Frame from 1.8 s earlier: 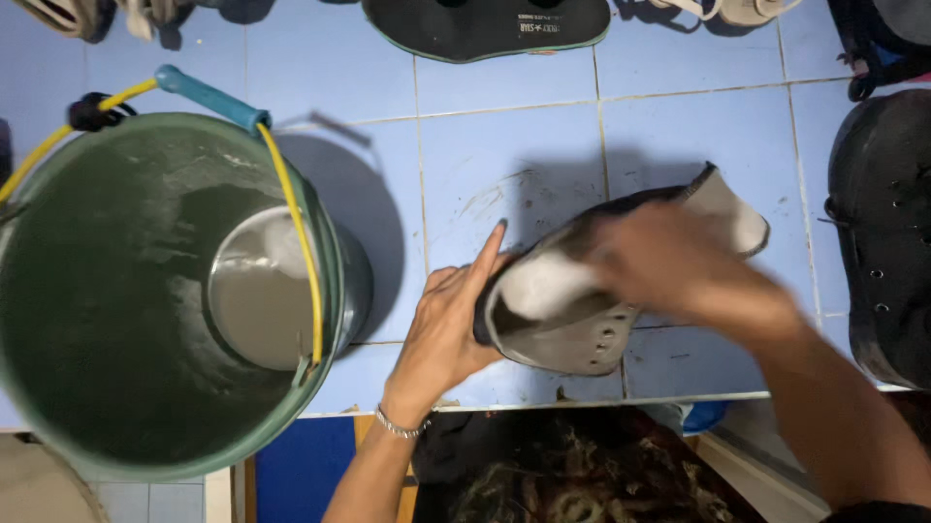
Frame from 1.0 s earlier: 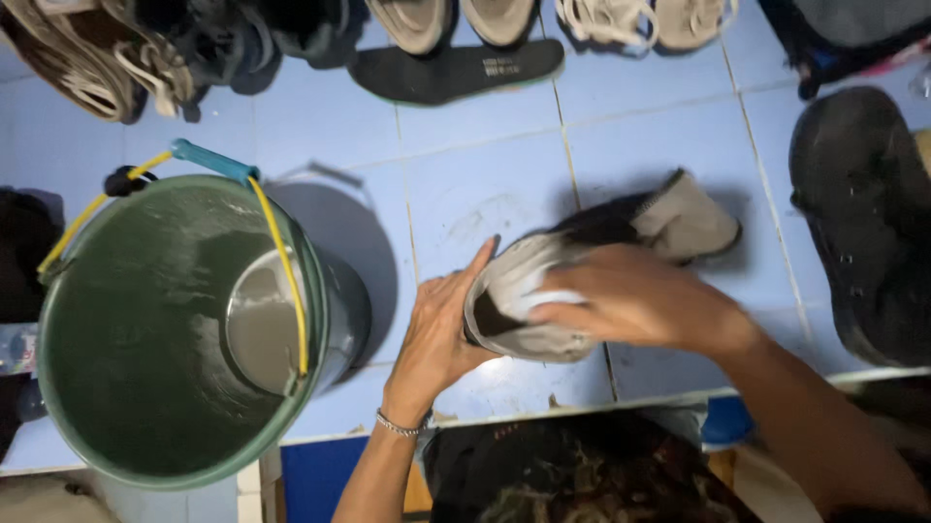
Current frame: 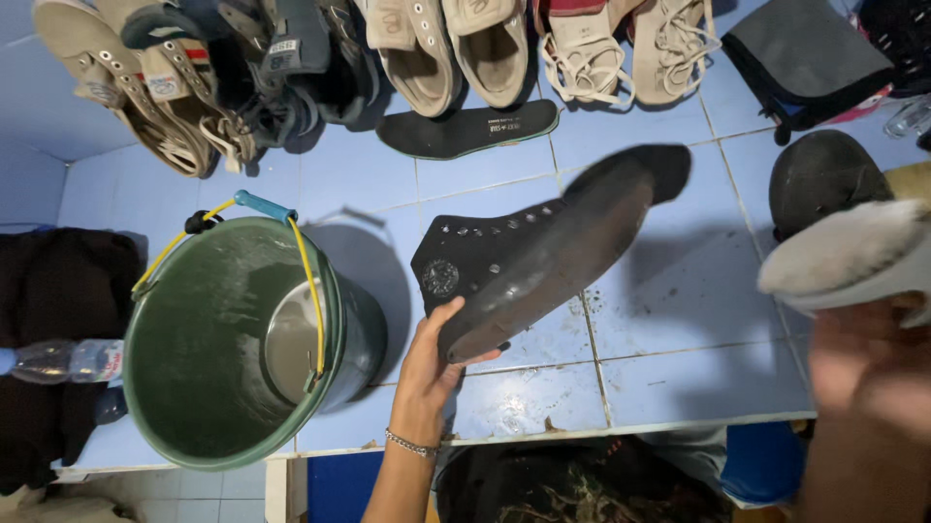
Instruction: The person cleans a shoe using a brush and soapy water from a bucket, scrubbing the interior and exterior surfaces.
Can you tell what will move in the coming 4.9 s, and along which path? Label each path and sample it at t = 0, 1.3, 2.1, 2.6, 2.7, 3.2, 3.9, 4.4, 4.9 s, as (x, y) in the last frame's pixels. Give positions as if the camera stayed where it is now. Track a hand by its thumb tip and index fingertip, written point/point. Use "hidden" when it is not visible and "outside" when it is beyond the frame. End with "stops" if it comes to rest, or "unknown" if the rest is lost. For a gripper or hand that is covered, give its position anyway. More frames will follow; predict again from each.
black high-top sneaker with beige lining: (531, 261) (477, 297) (473, 307) (465, 300) (471, 301) (471, 303) (468, 303) (480, 294) (481, 293)
white scrubbing brush: (851, 259) (709, 280) (592, 297) (630, 207) (647, 198) (606, 233) (594, 235) (619, 252) (616, 425)
left hand: (462, 309)/(478, 315) (434, 350)/(438, 342) (429, 358)/(428, 366) (425, 357)/(426, 346) (425, 357)/(424, 347) (427, 358)/(424, 347) (429, 356)/(418, 337) (409, 348)/(425, 368) (421, 353)/(420, 388)
right hand: outside/(919, 217) (749, 283)/(777, 321) (584, 322)/(591, 302) (615, 227)/(632, 215) (634, 211)/(661, 217) (603, 251)/(618, 249) (592, 251)/(600, 245) (616, 271)/(628, 262) (602, 408)/(605, 418)

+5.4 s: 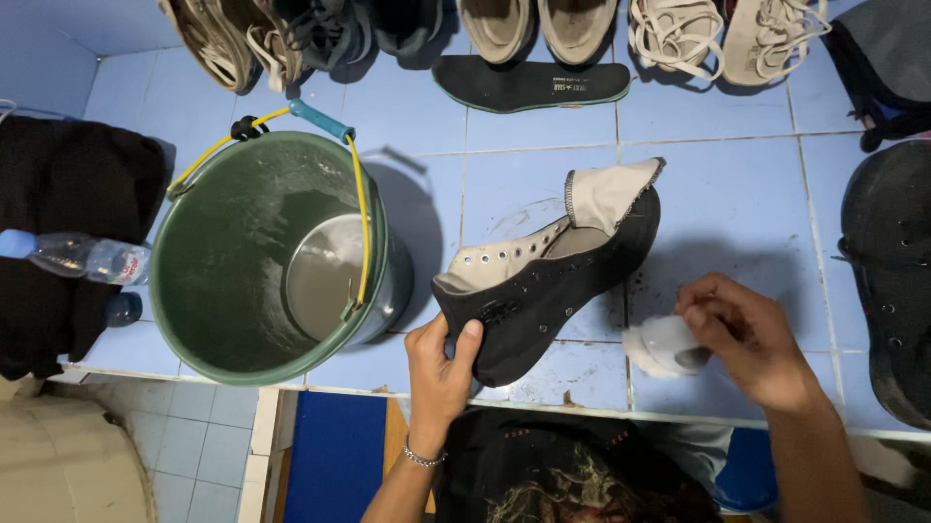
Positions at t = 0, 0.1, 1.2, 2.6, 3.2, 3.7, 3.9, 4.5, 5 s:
black high-top sneaker with beige lining: (550, 280) (551, 281) (718, 327) (824, 284) (820, 277) (816, 266) (824, 281) (788, 301) (746, 307)
white scrubbing brush: (666, 344) (664, 341) (868, 414) (848, 376) (845, 367) (829, 353) (841, 356) (873, 361) (906, 367)
left hand: (475, 329)/(455, 361) (475, 329)/(453, 363) (674, 481)/(667, 417) (712, 418)/(729, 353) (706, 380)/(727, 336) (681, 377)/(728, 335) (687, 396)/(727, 359) (650, 374)/(622, 294) (601, 334)/(543, 266)
right hand: (692, 321)/(684, 324) (687, 324)/(682, 322) (850, 338)/(845, 352) (837, 291)/(822, 258) (803, 307)/(787, 276) (809, 304)/(791, 277) (838, 288)/(821, 263) (854, 313)/(850, 322) (833, 333)/(813, 323)

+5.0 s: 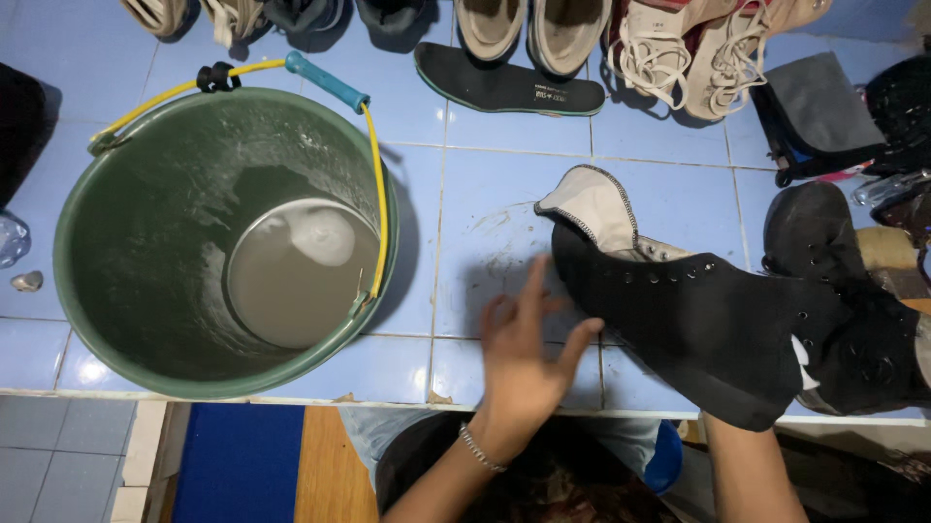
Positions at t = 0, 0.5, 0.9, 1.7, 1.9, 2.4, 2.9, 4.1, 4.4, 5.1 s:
black high-top sneaker with beige lining: (681, 312) (574, 322) (555, 310) (582, 278) (581, 285) (565, 281) (553, 285) stops
white scrubbing brush: (803, 363) (651, 422) (676, 319) (669, 277) (670, 283) (676, 280) (680, 276) (534, 269) (527, 286) (529, 266)
left hand: (601, 333)/(543, 264) (658, 496)/(557, 347) (586, 438)/(495, 341) (588, 397)/(539, 329) (511, 362)/(521, 365) (566, 421)/(536, 371) (528, 397)/(442, 336) (516, 370)/(456, 296) (510, 368)/(454, 297) (529, 370)/(459, 296)
right hand: (748, 335)/(735, 327) (655, 381)/(651, 364) (691, 349)/(693, 314) (678, 285)/(688, 265) (681, 286)/(681, 278) (691, 284)/(693, 276) (698, 283)/(687, 271) (517, 311)/(542, 318) (521, 310)/(528, 316) (546, 303)/(553, 315)

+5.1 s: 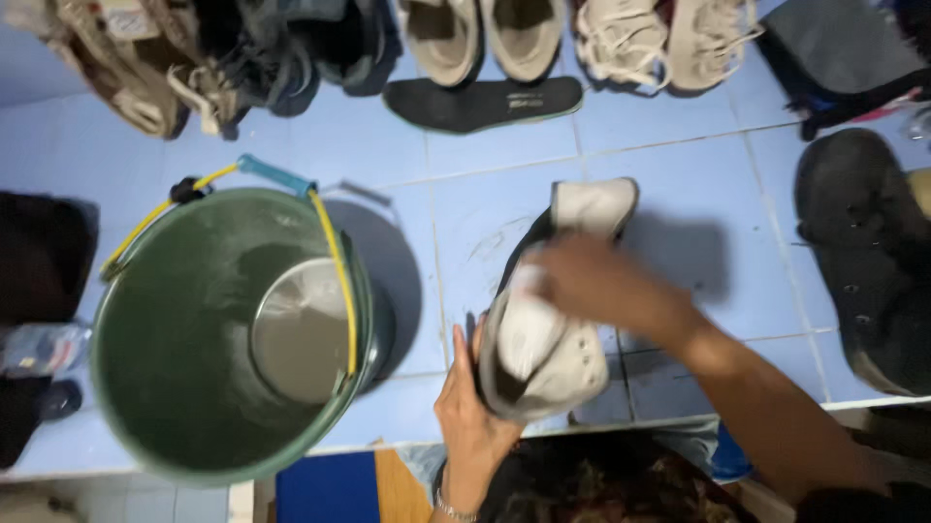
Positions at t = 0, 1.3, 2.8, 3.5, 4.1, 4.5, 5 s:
black high-top sneaker with beige lining: (553, 305) (547, 292) (539, 286) (529, 282) (539, 285) (538, 293) (557, 305)
white scrubbing brush: (528, 288) (514, 287) (522, 265) (489, 317) (739, 126) (645, 148) (633, 153)
left hand: (541, 398)/(456, 337) (540, 400)/(459, 334) (557, 404)/(468, 330) (557, 408)/(474, 344) (525, 378)/(440, 329) (537, 397)/(443, 351) (467, 381)/(461, 331)
right hand: (552, 322)/(560, 333) (530, 339)/(509, 321) (530, 316)/(520, 316) (516, 340)/(503, 330) (696, 156)/(717, 159) (597, 190)/(643, 166) (594, 215)/(638, 177)

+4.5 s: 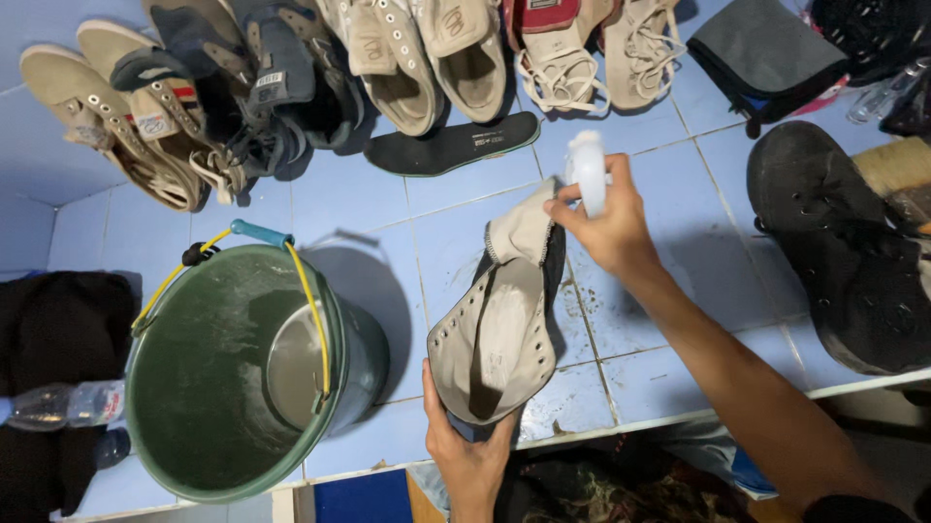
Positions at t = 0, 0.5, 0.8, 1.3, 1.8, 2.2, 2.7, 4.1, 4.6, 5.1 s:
black high-top sneaker with beige lining: (506, 312) (519, 321) (514, 318) (581, 322) (586, 314) (542, 336) (547, 329) (545, 323) (539, 321) (535, 327)
white scrubbing brush: (586, 171) (564, 179) (528, 183) (690, 224) (848, 186) (652, 237) (615, 212) (495, 326) (491, 318) (478, 303)
left hand: (518, 411)/(425, 373) (437, 396)/(436, 353) (481, 344)/(452, 302) (541, 475)/(465, 381) (571, 416)/(513, 311) (494, 339)/(466, 302) (466, 284)/(480, 303) (467, 278)/(463, 306) (461, 272)/(463, 305) (457, 290)/(468, 300)
right hand: (550, 214)/(588, 188) (539, 237)/(574, 199) (519, 256)/(534, 203) (707, 280)/(720, 260) (925, 215)/(866, 179) (617, 315)/(647, 248) (597, 245)/(621, 208) (513, 369)/(515, 349) (487, 357)/(510, 342) (484, 359)/(499, 340)

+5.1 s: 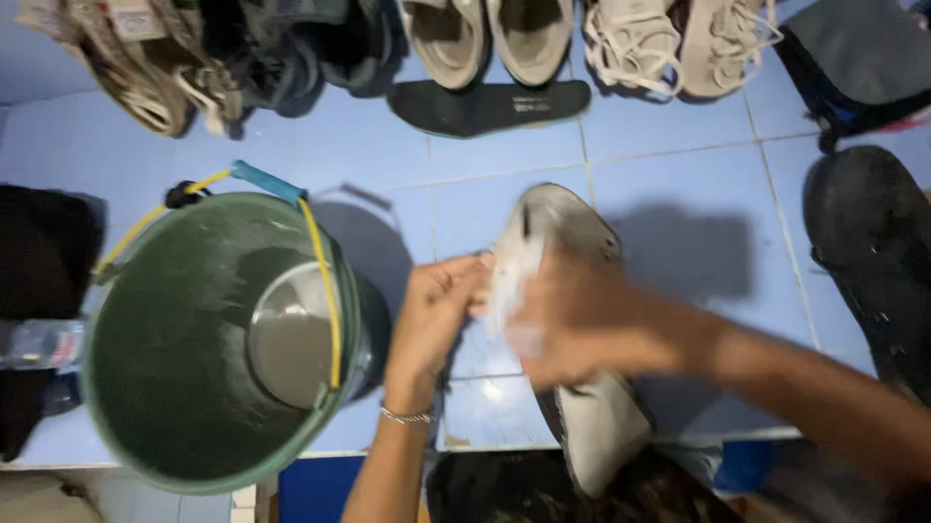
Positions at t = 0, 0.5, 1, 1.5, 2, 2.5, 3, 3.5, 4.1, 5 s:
black high-top sneaker with beige lining: (567, 323) (565, 326) (565, 315) (552, 345) (534, 344) (535, 333) (534, 349) (533, 336) (532, 297) (618, 352)
white scrubbing brush: (514, 291) (539, 348) (534, 281) (523, 276) (520, 255) (547, 194) (522, 260) (597, 93) (711, 122) (640, 192)
left hand: (485, 269)/(495, 281) (484, 274)/(506, 289) (525, 337)/(528, 267) (518, 335)/(522, 263) (497, 346)/(512, 274) (501, 341)/(511, 281) (498, 327)/(517, 275) (496, 330)/(519, 279) (506, 322)/(460, 271) (518, 384)/(511, 284)
right hand: (514, 354)/(533, 335) (550, 408)/(563, 386) (550, 344)/(560, 334) (532, 313)/(557, 317) (531, 316)/(552, 319) (531, 289)/(554, 278) (531, 325)/(559, 315) (590, 165)/(589, 176) (677, 179)/(707, 153) (637, 250)/(638, 226)

